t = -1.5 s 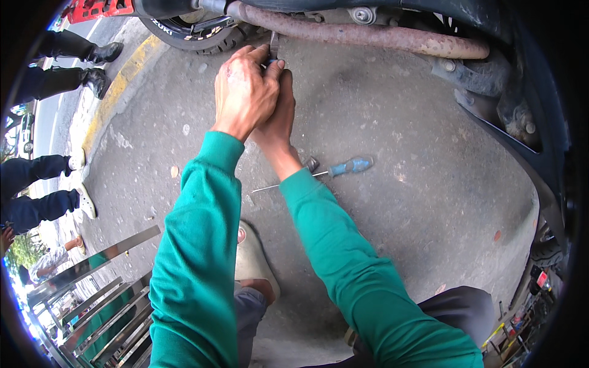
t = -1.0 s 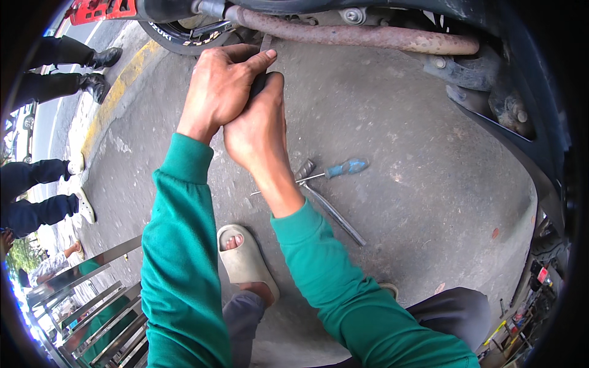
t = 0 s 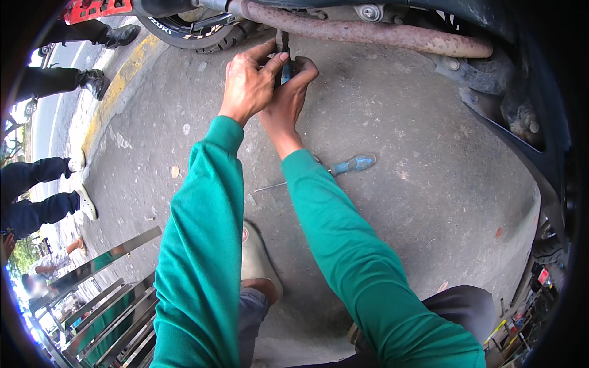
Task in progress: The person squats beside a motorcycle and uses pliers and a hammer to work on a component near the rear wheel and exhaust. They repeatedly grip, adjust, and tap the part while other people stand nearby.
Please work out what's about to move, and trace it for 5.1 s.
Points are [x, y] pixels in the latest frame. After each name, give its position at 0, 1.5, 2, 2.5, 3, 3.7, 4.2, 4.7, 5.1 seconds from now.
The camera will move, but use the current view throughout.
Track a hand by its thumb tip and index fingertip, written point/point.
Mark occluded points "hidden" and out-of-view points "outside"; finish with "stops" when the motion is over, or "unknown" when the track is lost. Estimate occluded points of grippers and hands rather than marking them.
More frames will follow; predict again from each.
blue-handled long-nose pliers: [283, 61] [278, 77] [302, 85] [312, 88] [307, 82] [281, 72] [286, 68] [285, 74] [292, 81]
left hand: [288, 56]/[275, 46] [290, 89]/[275, 86] [309, 84]/[303, 86] [305, 76]/[306, 70] [300, 78]/[305, 69] [288, 85]/[291, 75] [293, 71]/[287, 73] [292, 54]/[286, 66] [299, 57]/[296, 69]
right hand: [259, 70]/[290, 63] [245, 105]/[282, 96] [300, 132]/[291, 111] [306, 114]/[290, 89] [296, 108]/[289, 87] [269, 86]/[290, 85] [268, 85]/[288, 76] [263, 90]/[282, 87] [277, 92]/[278, 98]

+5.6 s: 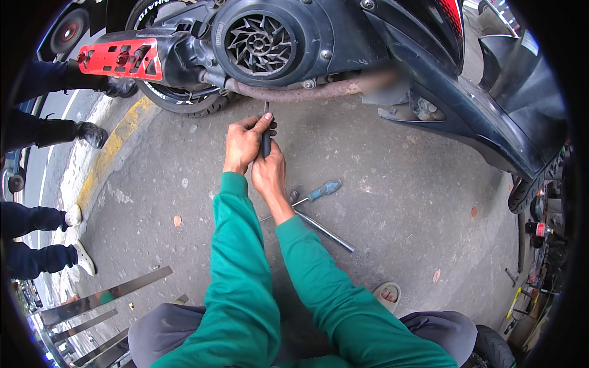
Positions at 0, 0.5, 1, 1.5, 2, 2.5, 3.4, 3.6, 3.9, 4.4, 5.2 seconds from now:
blue-handled long-nose pliers: [267, 134] [273, 132] [276, 132] [272, 128] [270, 124] [268, 128] [274, 150] [269, 142] [264, 136] [252, 132] [254, 128]
left hand: [269, 116]/[271, 124] [274, 111]/[277, 125] [276, 116]/[269, 133] [289, 131]/[271, 128] [275, 132]/[268, 130] [279, 129]/[272, 127] [274, 138]/[276, 142] [263, 128]/[274, 133] [260, 128]/[264, 132] [250, 130]/[262, 126] [265, 130]/[245, 129]
right hand: [255, 145]/[258, 141] [267, 138]/[280, 135] [270, 145]/[267, 146] [264, 146]/[265, 139] [266, 141]/[259, 138] [262, 146]/[264, 142] [269, 167]/[264, 153] [264, 160]/[257, 143] [257, 153]/[253, 133] [239, 147]/[239, 133] [251, 130]/[240, 125]

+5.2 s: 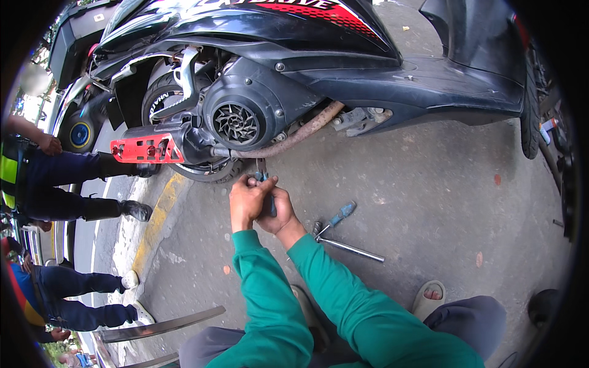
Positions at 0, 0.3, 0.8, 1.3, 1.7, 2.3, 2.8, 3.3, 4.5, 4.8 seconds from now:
blue-handled long-nose pliers: [264, 180] [270, 184] [280, 192] [279, 183] [279, 185] [269, 183] [256, 178] [272, 175] [276, 182] [275, 180]
left hand: [272, 180]/[259, 183] [269, 187]/[274, 186] [275, 186]/[283, 184] [269, 175]/[274, 178] [265, 176]/[270, 181] [260, 184]/[258, 178] [255, 179]/[244, 189] [271, 182]/[282, 183] [268, 188]/[275, 189] [268, 185]/[275, 184]
right hand: [263, 182]/[253, 181] [265, 198]/[261, 197] [283, 209]/[278, 200] [284, 192]/[278, 188] [282, 189]/[275, 186] [271, 187]/[263, 181] [242, 188]/[240, 192] [271, 188]/[274, 190] [276, 198]/[270, 195] [275, 192]/[270, 191]

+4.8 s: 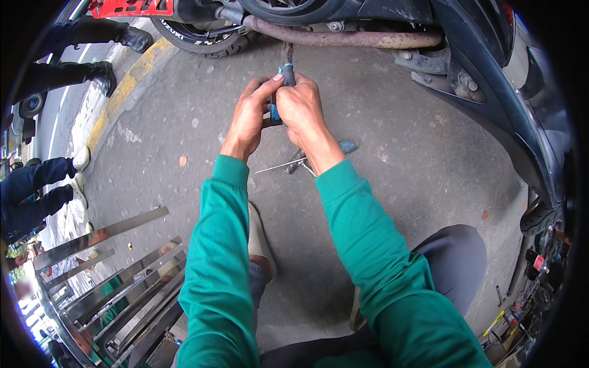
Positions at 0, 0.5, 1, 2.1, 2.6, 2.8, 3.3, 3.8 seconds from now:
blue-handled long-nose pliers: [286, 75] [286, 73] [281, 74] [260, 76] [249, 67] [241, 66] stops
metal hammer with rebar head: [305, 166] [305, 166] [305, 166] [305, 166] [305, 166] [305, 166] [321, 190] [336, 102]
left hand: [275, 78]/[281, 81] [273, 71]/[278, 82] [296, 88]/[268, 69] [273, 126]/[235, 70] [245, 95]/[229, 70] [229, 95]/[223, 78] [223, 98]/[218, 76] [222, 97]/[218, 76]
right hand: [279, 90]/[272, 86] [275, 77]/[273, 87] [271, 64]/[262, 74] [261, 65]/[245, 78] [255, 53]/[243, 66] [288, 129]/[305, 118] [307, 196]/[308, 184] [272, 115]/[282, 119]

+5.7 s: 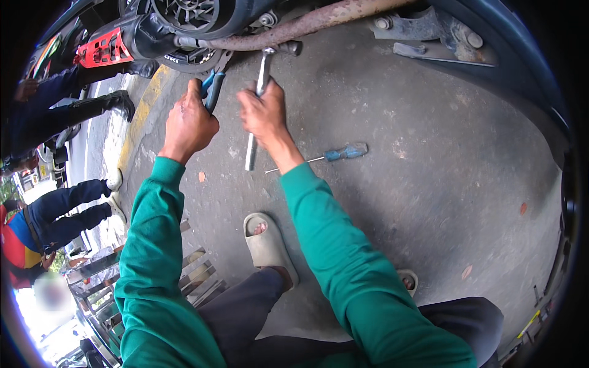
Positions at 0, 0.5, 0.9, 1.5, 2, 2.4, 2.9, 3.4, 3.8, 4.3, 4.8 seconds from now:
blue-handled long-nose pliers: [215, 81] [217, 81] [219, 82] [237, 81] [227, 137] [228, 120] [266, 114] [232, 133] [279, 200] [273, 213] [273, 213]
metal hammer with rebar head: [261, 86] [288, 95] [266, 91] [262, 91] [335, 130] [323, 146] [323, 146] [323, 146] [352, 129] [406, 154] [367, 172]
blue-handled screwdriver: [327, 156] [327, 156] [327, 156] [327, 156] [327, 156] [327, 156] [327, 156] [327, 156] [327, 156] [281, 168] [92, 218]
left hand: [204, 113]/[199, 94] [207, 115]/[200, 96] [208, 115]/[201, 97] [232, 108]/[222, 91] [226, 167]/[228, 149] [248, 135]/[254, 115] [308, 158]/[286, 115] [262, 127]/[270, 127] [285, 205]/[289, 173] [317, 157]/[322, 140] [213, 151]/[184, 146]
right hand: [242, 93]/[252, 91] [251, 88]/[265, 89] [245, 91]/[257, 90] [244, 101]/[247, 100] [327, 142]/[346, 126] [266, 125]/[271, 125] [278, 123]/[304, 110] [311, 131]/[325, 108] [361, 144]/[370, 131] [414, 176]/[424, 169] [386, 195]/[392, 186]

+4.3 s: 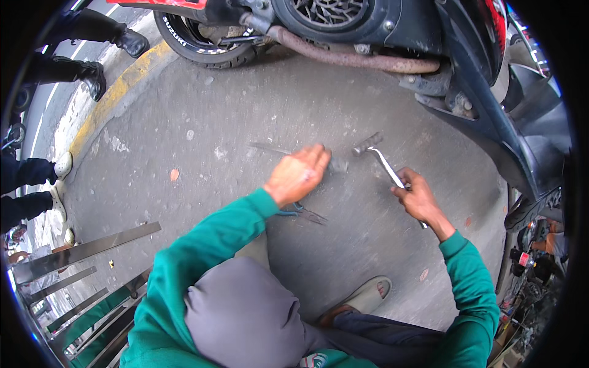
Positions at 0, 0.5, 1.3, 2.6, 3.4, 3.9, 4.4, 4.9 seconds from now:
metal hammer with rebar head: [390, 171] [362, 182] [349, 182] [340, 177] [369, 183] [376, 190] [291, 295] [363, 199]
blue-handled screwdriver: [324, 163] [258, 118] [243, 116] [306, 57] [312, 65] [312, 66] [300, 67] [309, 68]
left hand: [316, 167]/[323, 153] [267, 133]/[242, 117] [260, 140]/[208, 115] [280, 78]/[269, 42] [277, 83]/[284, 53] [267, 82]/[280, 52] [268, 79]/[271, 47] [280, 76]/[286, 48]
right hand: [393, 189]/[399, 184] [373, 203]/[376, 196] [360, 203]/[362, 194] [337, 220]/[355, 200] [333, 230]/[355, 206] [342, 232]/[361, 210] [313, 278]/[337, 246] [331, 244]/[351, 219]

